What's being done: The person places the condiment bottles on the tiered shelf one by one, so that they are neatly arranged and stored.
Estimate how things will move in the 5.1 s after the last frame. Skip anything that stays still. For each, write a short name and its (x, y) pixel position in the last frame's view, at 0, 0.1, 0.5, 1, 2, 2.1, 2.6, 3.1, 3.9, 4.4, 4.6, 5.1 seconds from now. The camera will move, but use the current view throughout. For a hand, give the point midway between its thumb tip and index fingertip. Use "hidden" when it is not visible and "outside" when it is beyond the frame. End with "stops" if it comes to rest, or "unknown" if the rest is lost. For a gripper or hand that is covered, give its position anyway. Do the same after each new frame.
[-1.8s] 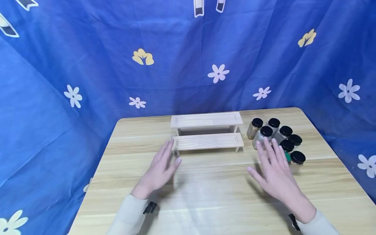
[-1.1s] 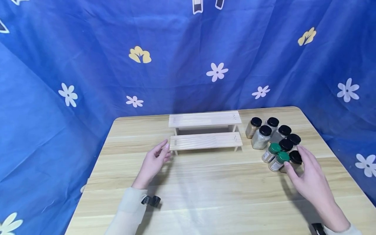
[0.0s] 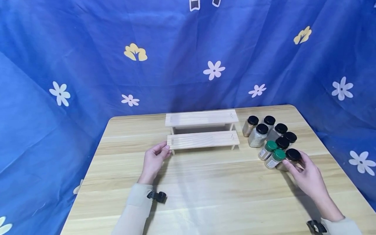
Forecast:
black-capped jar of brown spice: (289, 160) (290, 160) (302, 152) (289, 138) (195, 110) (190, 110) (174, 110) stops
right hand: (280, 156) (281, 156) (294, 149) (282, 136) (182, 107) (177, 107) (159, 107) (158, 106) (198, 116) (239, 126) (257, 133) (274, 154)

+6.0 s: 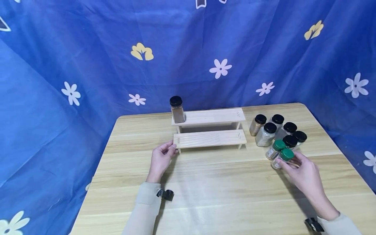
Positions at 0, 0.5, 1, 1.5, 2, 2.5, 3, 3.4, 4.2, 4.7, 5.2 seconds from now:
small green-capped spice bottle: (283, 159) (269, 149) (241, 129) (209, 115) (197, 109) (193, 108) stops
right hand: (272, 158) (258, 149) (229, 129) (197, 115) (184, 107) (181, 107) (190, 111) (217, 120) (286, 132) (294, 139) (289, 143)

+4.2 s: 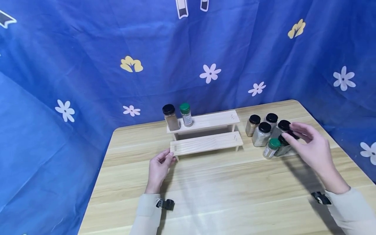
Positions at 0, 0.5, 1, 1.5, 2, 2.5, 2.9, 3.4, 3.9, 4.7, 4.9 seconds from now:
black-capped jar of pale green powder: (293, 136) (293, 136) (293, 137) (299, 137) (311, 118) (276, 107) (236, 109) (211, 112) (203, 113) stops
right hand: (279, 130) (289, 136) (285, 141) (292, 137) (304, 117) (269, 105) (230, 106) (202, 108) (192, 110) (204, 117) (218, 122)

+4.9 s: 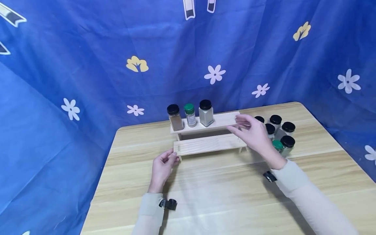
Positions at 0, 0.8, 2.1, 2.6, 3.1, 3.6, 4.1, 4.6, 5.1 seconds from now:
black-capped jar of dark green herbs: (286, 146) (286, 146) (291, 141) (293, 126) (262, 115) (230, 112) (222, 112) stops
right hand: (222, 122) (280, 138) (281, 141) (283, 127) (252, 113) (219, 110) (211, 110) (214, 108) (243, 115)

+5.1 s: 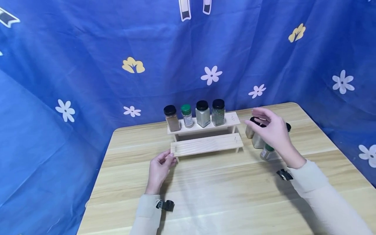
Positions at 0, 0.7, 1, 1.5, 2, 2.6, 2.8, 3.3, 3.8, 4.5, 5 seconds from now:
small green-capped spice bottle: (267, 152) (267, 152) (271, 151) (267, 151) (252, 131) (237, 111) (233, 110) stops
black-capped jar of gray powder: (288, 127) (288, 127) (288, 127) (288, 127) (288, 127) (288, 127) (288, 127) (288, 127) (288, 127) (288, 127) (283, 133)
right hand: (239, 116) (261, 141) (260, 147) (256, 148) (240, 132) (226, 109) (223, 109) (222, 108) (249, 107) (275, 122) (273, 137)

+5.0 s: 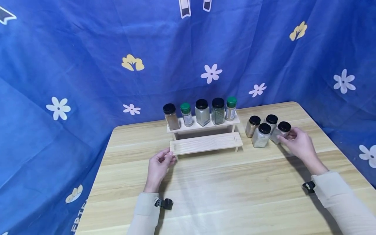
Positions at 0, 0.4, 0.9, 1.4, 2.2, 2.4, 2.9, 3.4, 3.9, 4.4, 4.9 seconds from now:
black-capped jar of gray powder: (280, 133) (282, 132) (294, 118) (269, 117) (211, 135) (198, 137) (181, 140) stops
right hand: (272, 136) (274, 133) (288, 117) (262, 116) (203, 133) (190, 136) (172, 138) (170, 139) (179, 136) (209, 129) (251, 121)

